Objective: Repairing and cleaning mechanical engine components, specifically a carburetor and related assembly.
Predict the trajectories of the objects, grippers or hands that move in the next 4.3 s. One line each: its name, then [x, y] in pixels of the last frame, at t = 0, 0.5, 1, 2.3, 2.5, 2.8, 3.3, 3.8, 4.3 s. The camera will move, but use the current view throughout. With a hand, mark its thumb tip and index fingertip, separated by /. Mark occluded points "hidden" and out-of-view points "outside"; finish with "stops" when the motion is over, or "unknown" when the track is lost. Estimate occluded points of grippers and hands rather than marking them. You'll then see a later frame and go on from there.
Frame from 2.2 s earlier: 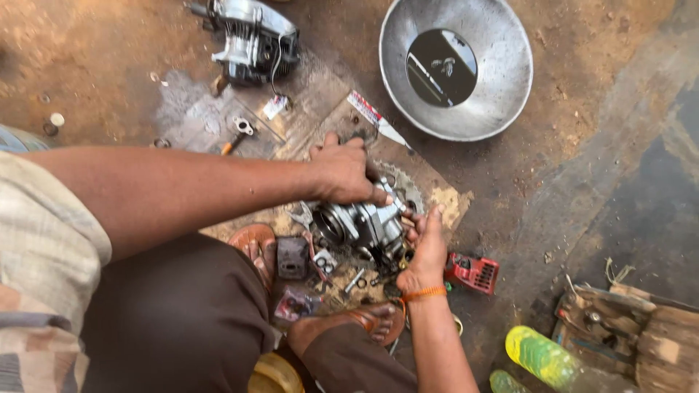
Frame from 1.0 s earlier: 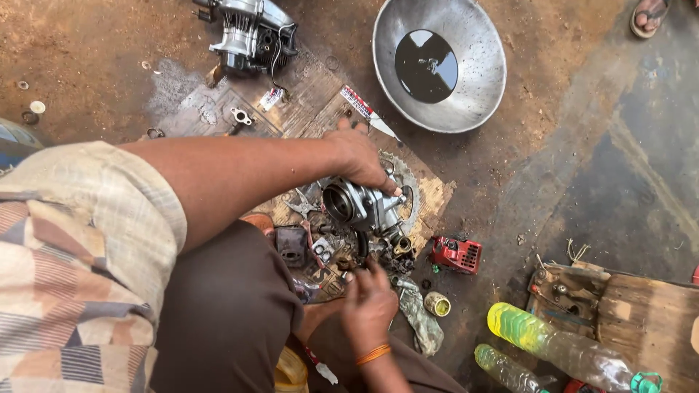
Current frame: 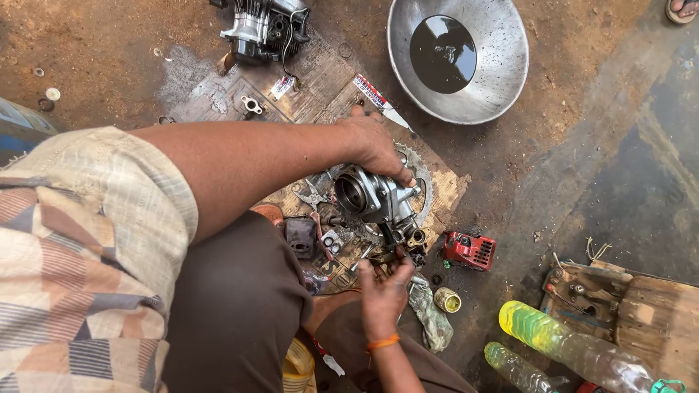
right hand: [372, 258]/[395, 252] [404, 254]/[388, 253] [387, 253]/[391, 252] [414, 204]/[414, 210] [415, 205]/[418, 212] [417, 209]/[417, 215] [417, 212]/[417, 222] [418, 209]/[415, 212] [434, 196]/[418, 197]

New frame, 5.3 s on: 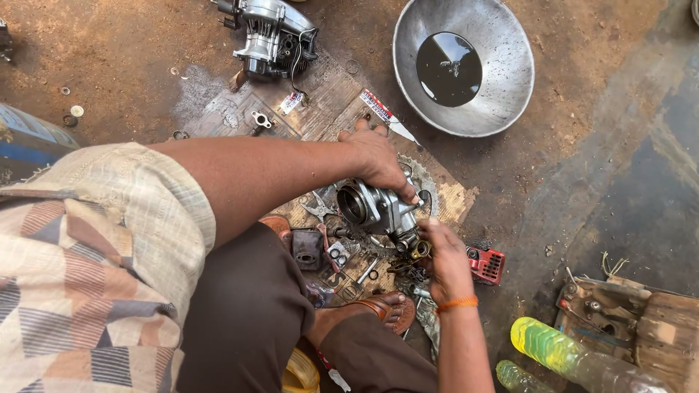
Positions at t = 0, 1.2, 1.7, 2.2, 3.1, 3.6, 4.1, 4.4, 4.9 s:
silver metal pump assembly: [378, 209] [385, 200] [394, 192] [403, 194] [389, 180] [396, 177] [400, 183] stops
left hand: [411, 204]/[382, 167] [424, 188]/[417, 127] [388, 209]/[422, 201] [402, 213]/[463, 188] [426, 229]/[415, 221] [431, 230]/[419, 227] [433, 238]/[423, 236] stops
right hand: [430, 228]/[423, 229] [429, 247]/[431, 242] [438, 238]/[432, 238] [431, 254]/[436, 250] [420, 245]/[417, 246] [424, 246]/[429, 246] [397, 260]/[418, 254] [410, 264]/[425, 261] [431, 261]/[431, 260]

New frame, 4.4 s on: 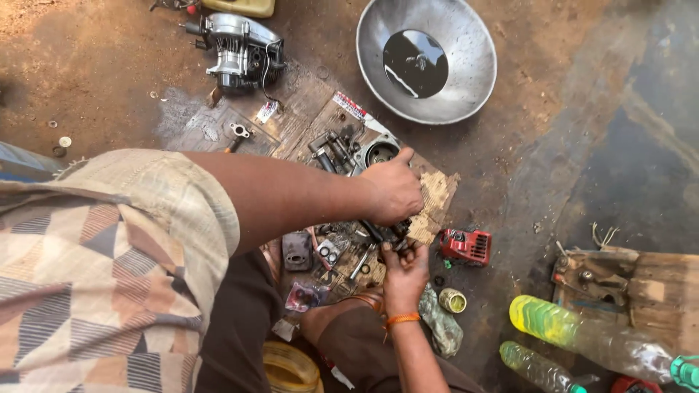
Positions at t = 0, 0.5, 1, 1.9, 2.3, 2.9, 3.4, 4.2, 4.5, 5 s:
silver metal pump assembly: [369, 169] [373, 166] [372, 174] [394, 176] [373, 177] [382, 178] stops
left hand: [401, 210]/[390, 207] [402, 211]/[391, 208] [408, 198]/[405, 187] [326, 139]/[326, 97] [382, 193]/[417, 158] [271, 144]/[267, 139] [272, 162]/[275, 159] [267, 212]/[273, 201] [253, 208]/[265, 205] [273, 216]/[276, 216]
right hand: [386, 243]/[402, 239] [407, 238]/[408, 237] [452, 227]/[448, 230] [400, 232]/[421, 221] [362, 254]/[376, 258] [396, 245]/[411, 240] [345, 266]/[350, 257] [275, 206]/[276, 205] [263, 209]/[264, 210] [266, 220]/[268, 214]

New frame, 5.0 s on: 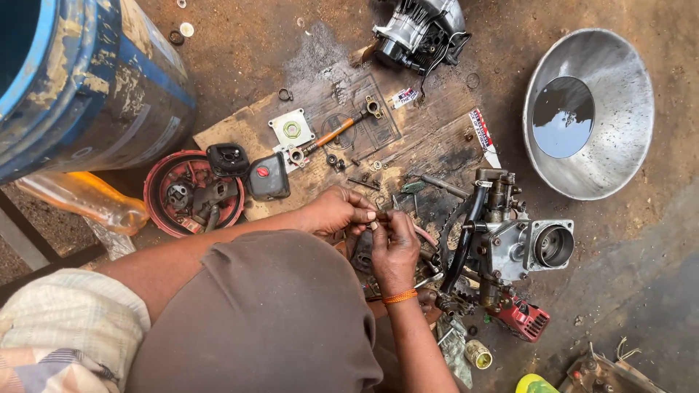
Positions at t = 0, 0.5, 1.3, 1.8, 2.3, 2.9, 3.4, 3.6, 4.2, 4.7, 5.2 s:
small brass valve piece: [377, 221] [379, 219] [381, 223] hidden hidden [341, 186] [352, 195] [353, 202] [357, 203] stops
left hand: [373, 215]/[373, 214] [380, 213]/[372, 219] [382, 217]/[376, 223] [370, 211]/[365, 216] [366, 209]/[366, 213] [339, 179]/[348, 184] [348, 188]/[350, 189] [351, 195]/[351, 199] [355, 197]/[357, 198] [355, 200]/[358, 205] [357, 198]/[363, 199]
right hand: [375, 222]/[383, 218] [380, 227]/[379, 223] [380, 230]/[383, 225] [385, 223]/[386, 216] [369, 222]/[374, 207] [373, 166]/[367, 158] [357, 196]/[355, 192] [356, 203]/[353, 200] [358, 201]/[359, 197] [394, 178]/[394, 170] [373, 207]/[369, 203]

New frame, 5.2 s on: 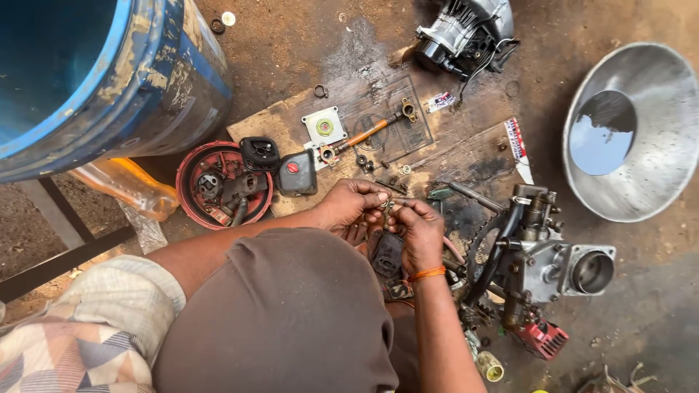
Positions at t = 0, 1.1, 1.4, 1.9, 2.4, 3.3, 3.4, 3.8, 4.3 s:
small brass valve piece: [387, 204] [395, 209] [384, 196] [381, 198] [385, 198] [395, 203] [396, 199] [401, 201] [408, 202]
small brass ring: [405, 169] [405, 169] [405, 169] [410, 175] [402, 202] hidden hidden hidden hidden
left hand: [383, 195]/[389, 197] [392, 203]/[399, 200] [382, 193]/[388, 193] [380, 196]/[386, 194] [381, 196]/[382, 194] [394, 201]/[398, 204] [393, 203]/[398, 202] [398, 204]/[404, 203] [403, 198]/[413, 200]
right hand: [400, 207]/[396, 202] [398, 205]/[403, 203] [405, 186]/[409, 177] [413, 178]/[415, 173] [400, 205]/[402, 204] [393, 212]/[403, 205] [394, 209]/[403, 203] [401, 210]/[408, 203] [407, 207]/[413, 204]

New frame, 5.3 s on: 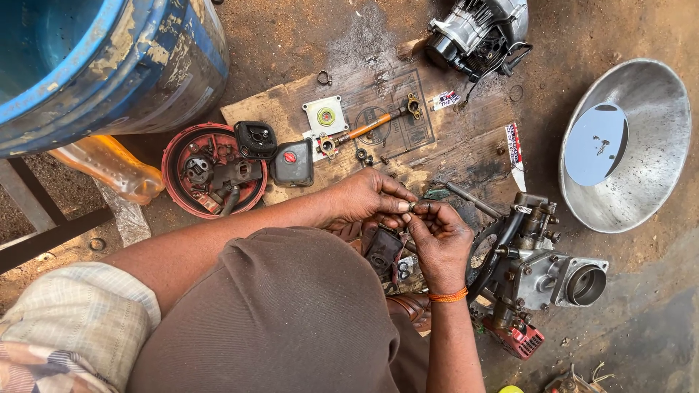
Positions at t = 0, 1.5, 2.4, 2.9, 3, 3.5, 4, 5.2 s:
clear and red plastic packet of seals: hidden [380, 382] [391, 281] outside outside outside outside outside
left hand: [405, 206]/[414, 200] outside outside outside outside [580, 388]/[543, 355] outside/[560, 372] outside
right hand: [408, 215]/[414, 209] [485, 364]/[496, 350] [395, 292]/[400, 279] outside/[615, 385] outside outside outside outside

